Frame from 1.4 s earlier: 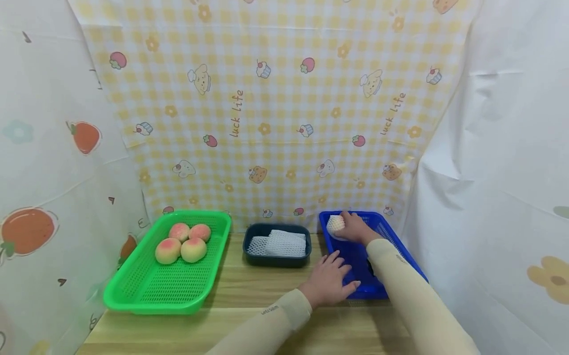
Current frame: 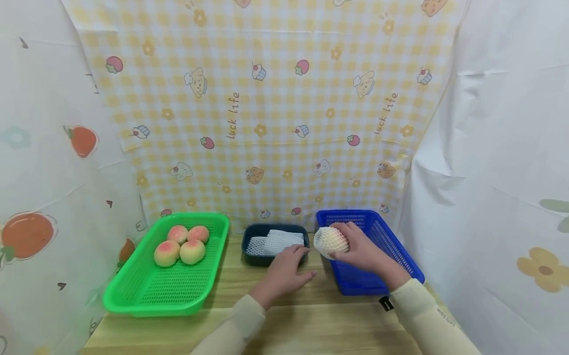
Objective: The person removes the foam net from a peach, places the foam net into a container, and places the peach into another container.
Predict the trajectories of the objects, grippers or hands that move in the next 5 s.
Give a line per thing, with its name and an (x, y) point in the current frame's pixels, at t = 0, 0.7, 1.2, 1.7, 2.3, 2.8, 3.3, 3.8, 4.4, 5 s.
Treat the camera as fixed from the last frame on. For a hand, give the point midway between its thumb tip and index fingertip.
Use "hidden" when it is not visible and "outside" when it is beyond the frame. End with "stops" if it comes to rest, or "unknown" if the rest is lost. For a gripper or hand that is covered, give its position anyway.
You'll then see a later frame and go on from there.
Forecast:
yellow and pink peach: (333, 242) (290, 259) (277, 261) (275, 285) (273, 293) (274, 293) (276, 293) (276, 293) (274, 293) (280, 274)
white foam net: (331, 242) (289, 259) (276, 261) (274, 285) (272, 293) (273, 293) (278, 293) (278, 293) (274, 293) (280, 274)
left hand: (310, 262) (262, 255) (253, 255) (256, 266) (257, 270) (257, 271) (254, 271) stops
right hand: (326, 242) (285, 261) (272, 265) (270, 286) (267, 296) (270, 290) (285, 272) (280, 283) (273, 292) (277, 276)

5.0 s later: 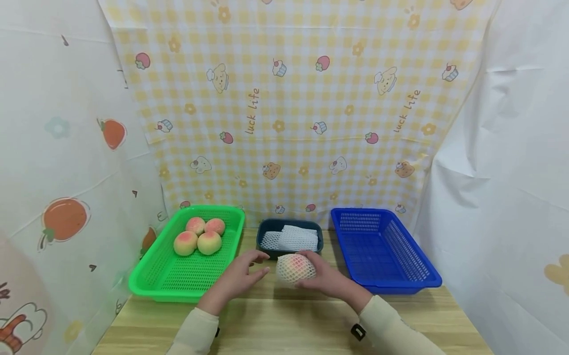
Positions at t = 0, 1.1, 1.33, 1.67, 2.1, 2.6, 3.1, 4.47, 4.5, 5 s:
yellow and pink peach: (294, 269) (295, 258) (294, 260) (292, 262) (289, 260) (285, 257) (280, 256) (266, 252) stops
white foam net: (295, 269) (296, 258) (295, 260) (294, 262) (292, 260) (290, 258) (291, 255) (306, 247) (306, 246) (290, 223)
left hand: (265, 265) (273, 261) (275, 261) (280, 262) (282, 260) (279, 260) (274, 257) (262, 251) stops
right hand: (292, 270) (291, 259) (289, 261) (287, 261) (285, 261) (285, 259) (289, 258) (301, 247) (302, 246) (295, 226)

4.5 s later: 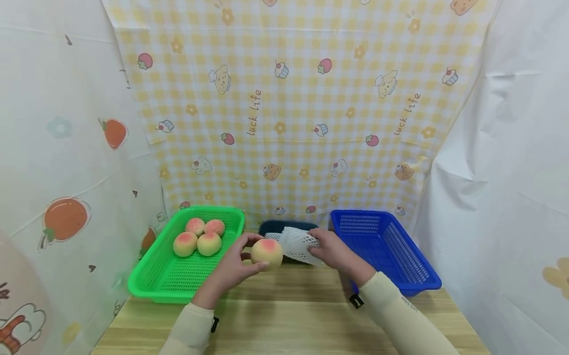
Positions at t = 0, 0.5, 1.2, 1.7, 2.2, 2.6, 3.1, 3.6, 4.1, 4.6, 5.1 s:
yellow and pink peach: (267, 253) (265, 254) (259, 254) (258, 253) (256, 253) (256, 252) (255, 252) (255, 252) (257, 252) (267, 255) (272, 259)
white foam net: (307, 248) (291, 224) (274, 211) (271, 231) (275, 237) (276, 239) (275, 238) (283, 235) stops
left hand: (263, 253) (261, 253) (254, 252) (253, 252) (252, 251) (251, 251) (251, 250) (251, 249) (253, 249) (263, 254) (267, 259)
right hand: (302, 247) (295, 227) (279, 212) (276, 226) (276, 241) (275, 245) (275, 242) (276, 231) (286, 237) (305, 252) (308, 257)

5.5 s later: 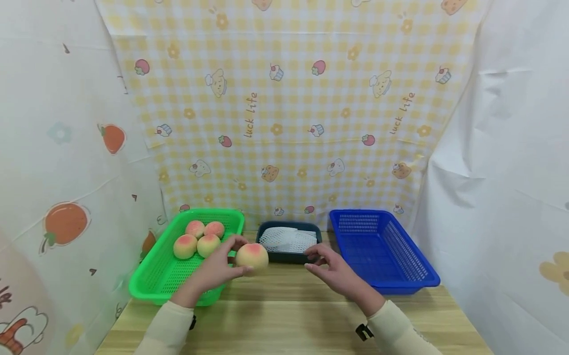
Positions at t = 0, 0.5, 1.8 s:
yellow and pink peach: (252, 258) (218, 249) hidden
left hand: (248, 257) (216, 248) unknown

